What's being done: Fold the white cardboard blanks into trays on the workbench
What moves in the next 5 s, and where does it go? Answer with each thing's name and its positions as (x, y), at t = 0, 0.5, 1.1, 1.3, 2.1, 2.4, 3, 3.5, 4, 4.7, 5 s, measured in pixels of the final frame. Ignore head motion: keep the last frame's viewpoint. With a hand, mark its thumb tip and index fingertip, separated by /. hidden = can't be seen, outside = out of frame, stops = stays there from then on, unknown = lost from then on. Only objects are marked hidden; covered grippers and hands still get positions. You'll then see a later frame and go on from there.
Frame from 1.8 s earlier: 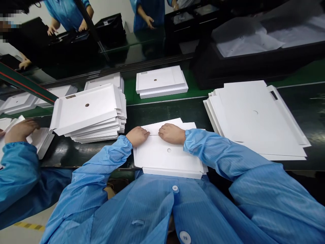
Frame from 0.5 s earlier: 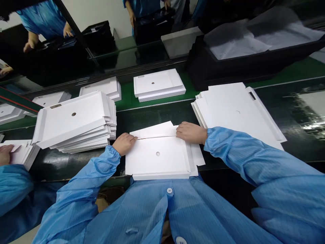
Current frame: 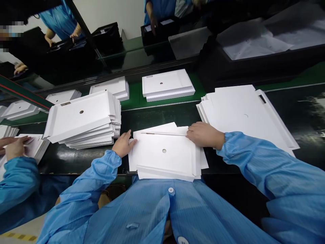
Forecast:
white cardboard tray blank with round hole: (165, 152) (167, 140) (162, 147) (163, 148) (165, 151) (164, 150) (163, 153) stops
left hand: (135, 140)/(131, 130) (138, 128)/(137, 117) (148, 119)/(154, 114) (150, 120)/(155, 116) (149, 130)/(148, 116) (146, 125)/(148, 118) (145, 132)/(147, 128) (155, 142)/(150, 138) (154, 138)/(157, 135) (152, 131)/(154, 128) (150, 131)/(154, 130)
right hand: (186, 136)/(190, 136) (199, 140)/(207, 143) (168, 121)/(176, 124) (171, 121)/(174, 126) (167, 125)/(164, 112) (169, 124)/(164, 113) (170, 126)/(167, 125) (167, 140)/(165, 132) (166, 137)/(164, 135) (163, 127)/(161, 126) (164, 130)/(164, 130)

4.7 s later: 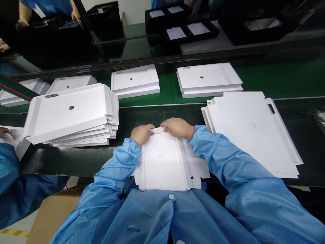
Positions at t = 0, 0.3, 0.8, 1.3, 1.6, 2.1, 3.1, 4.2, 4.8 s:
white cardboard tray blank with round hole: (161, 157) (161, 157) (161, 156) (162, 156) (163, 156) (162, 158) (157, 156) (71, 111) (71, 111)
white cardboard tray blank with round hole: (196, 166) (196, 166) (196, 166) (196, 166) (196, 166) (196, 166) (196, 166) (163, 156) (165, 157)
left hand: (152, 132)/(154, 128) (150, 132)/(154, 131) (152, 134)/(153, 124) (153, 131)/(154, 129) (153, 131)/(156, 128) (149, 131)/(149, 130) (137, 133)/(141, 130) unknown
right hand: (164, 129)/(161, 127) (165, 132)/(164, 131) (164, 132)/(160, 126) (165, 130)/(164, 129) (167, 130)/(168, 129) (168, 130)/(169, 130) (169, 128)/(165, 127) (175, 140)/(172, 128) (169, 136)/(162, 129)

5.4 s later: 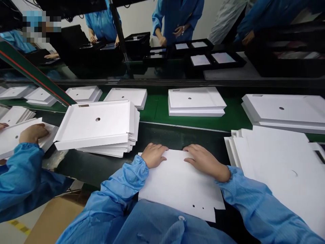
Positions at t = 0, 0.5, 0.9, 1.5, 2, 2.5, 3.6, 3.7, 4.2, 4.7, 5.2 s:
left hand: (165, 159)/(167, 150) (162, 158)/(163, 159) (171, 169)/(166, 162) (171, 166)/(169, 163) (172, 163)/(170, 163) (173, 161)/(170, 162) (168, 155)/(172, 153) (169, 156)/(172, 152) (171, 156)/(173, 150) (169, 154)/(173, 151) (167, 155)/(167, 153)
right hand: (186, 159)/(183, 152) (192, 162)/(193, 165) (188, 172)/(194, 170) (185, 167)/(185, 166) (185, 166)/(185, 166) (187, 162)/(188, 166) (186, 157)/(188, 157) (186, 158)/(189, 158) (188, 159)/(187, 154) (187, 159)/(186, 156) (203, 163)/(199, 158)

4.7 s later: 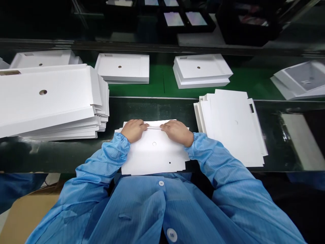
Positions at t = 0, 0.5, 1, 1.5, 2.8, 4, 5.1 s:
white cardboard tray blank with round hole: (154, 148) (155, 150) (155, 150) (154, 150) (151, 152) (153, 155) (155, 153)
left hand: (145, 129)/(148, 126) (143, 130)/(143, 129) (142, 131)/(142, 129) (142, 130)/(143, 130) (136, 135)/(139, 131) stops
right hand: (161, 130)/(161, 128) (174, 131)/(172, 128) (173, 131)/(172, 131) (175, 131)/(177, 129) (154, 139)/(152, 132) (142, 134)/(145, 136) (168, 135)/(166, 133)

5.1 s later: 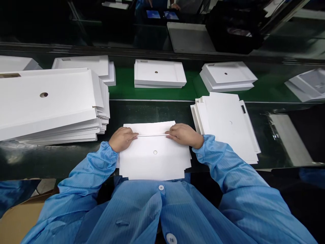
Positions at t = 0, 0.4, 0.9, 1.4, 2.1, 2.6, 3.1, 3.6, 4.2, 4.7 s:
left hand: (136, 137)/(138, 135) (135, 135)/(137, 136) (136, 136)/(137, 134) (135, 134)/(134, 136) (134, 133)/(134, 133) (136, 135)/(135, 129) (134, 133)/(134, 131) (133, 132)/(133, 132) stops
right hand: (168, 136)/(165, 135) (167, 139)/(168, 140) (175, 137)/(173, 137) (183, 137)/(181, 137) (182, 138)/(180, 138) (184, 137)/(180, 137) (184, 137)/(180, 136) (182, 138)/(179, 138) (174, 135)/(171, 134) (173, 135)/(173, 137)

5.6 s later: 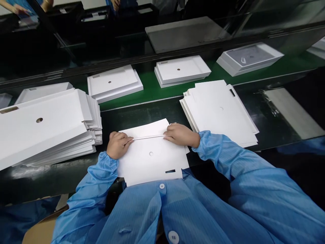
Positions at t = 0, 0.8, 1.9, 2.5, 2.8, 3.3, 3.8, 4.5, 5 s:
white cardboard tray blank with round hole: (151, 156) (153, 156) (146, 149) (142, 151) (141, 153) stops
left hand: (132, 140)/(132, 139) (133, 139)/(134, 140) (131, 118)/(134, 110) (126, 130)/(128, 123) (129, 138)/(130, 136) (137, 138)/(134, 135) (134, 137)/(137, 131) (133, 131)/(135, 127) (133, 132)/(131, 125)
right hand: (165, 137)/(166, 137) (148, 140)/(152, 138) (160, 137)/(167, 139) (152, 126)/(148, 122) (150, 129)/(148, 129) (143, 137)/(144, 131) (141, 132)/(140, 131) (142, 130)/(141, 131) (141, 130)/(141, 124)

